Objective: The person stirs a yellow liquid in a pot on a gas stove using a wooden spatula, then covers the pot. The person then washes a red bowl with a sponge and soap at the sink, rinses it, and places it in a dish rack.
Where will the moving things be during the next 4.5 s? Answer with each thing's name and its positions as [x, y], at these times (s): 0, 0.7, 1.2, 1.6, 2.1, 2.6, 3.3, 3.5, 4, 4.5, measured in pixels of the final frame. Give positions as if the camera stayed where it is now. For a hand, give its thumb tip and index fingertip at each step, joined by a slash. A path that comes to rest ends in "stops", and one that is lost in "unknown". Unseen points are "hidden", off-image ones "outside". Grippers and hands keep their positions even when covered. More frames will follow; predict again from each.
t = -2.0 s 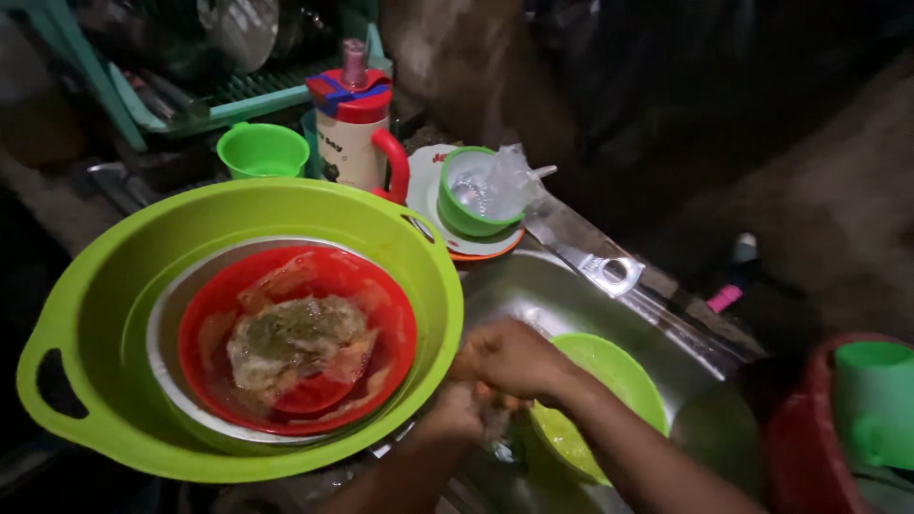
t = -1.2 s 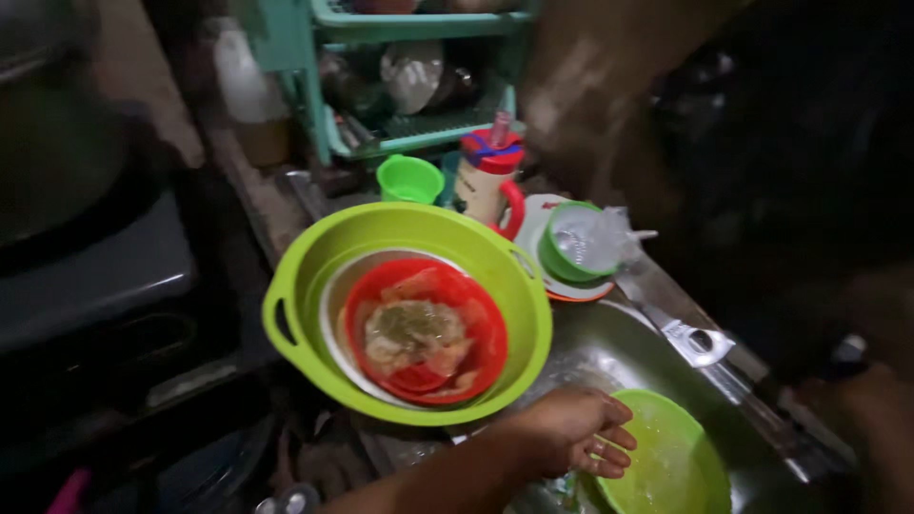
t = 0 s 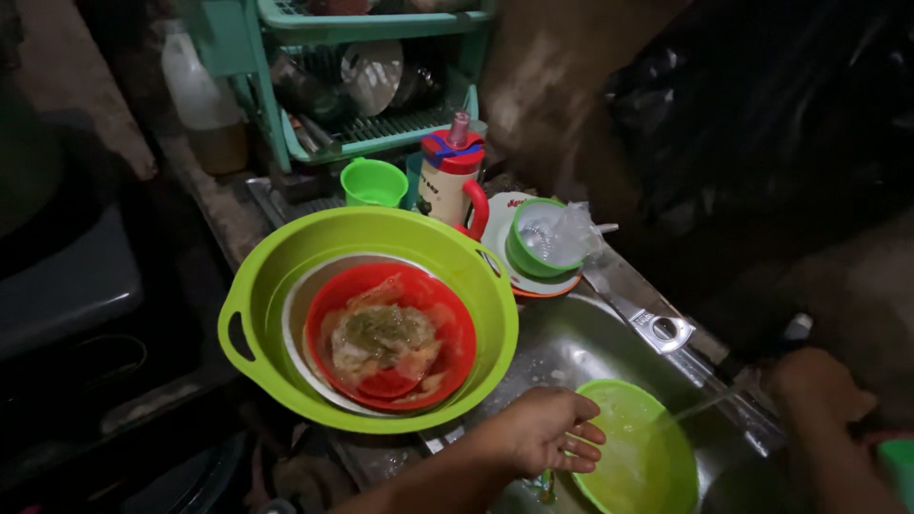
left hand: [592, 408]/[594, 415] [601, 410]/[605, 420] [643, 372]/[655, 382] [632, 368]/[645, 378] [655, 375]/[667, 388] [707, 394]/[719, 403] [718, 396]/[729, 403] [726, 393]/[737, 399] [736, 405]/[730, 404] [647, 396]/[653, 381]
right hand: [767, 375]/[796, 380] [692, 385]/[684, 386] [704, 403]/[697, 395] [713, 388]/[706, 389] [734, 397]/[737, 398] [729, 408]/[727, 408] [803, 384]/[762, 388] [834, 387]/[776, 384] [825, 419]/[787, 426] [665, 398]/[666, 395]

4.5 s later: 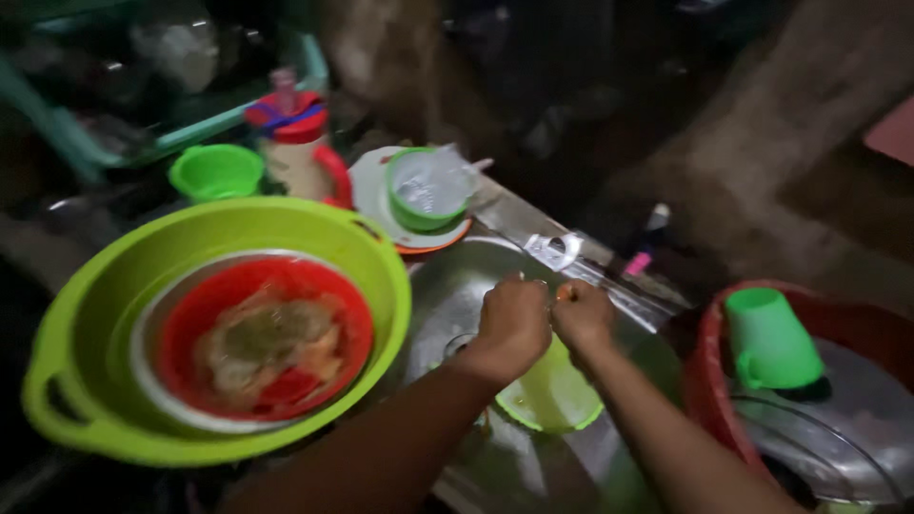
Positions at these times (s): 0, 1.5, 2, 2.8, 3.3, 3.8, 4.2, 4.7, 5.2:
stone pestle: hidden outside outside outside outside outside [74, 104] outside outside
left hand: [534, 315]/[539, 300] [103, 61]/outside outside [136, 11]/outside outside outside [1, 82]/[40, 93] outside unknown
right hand: [557, 311]/[558, 307] [103, 22]/outside outside outside outside outside [147, 98]/[137, 109] outside outside

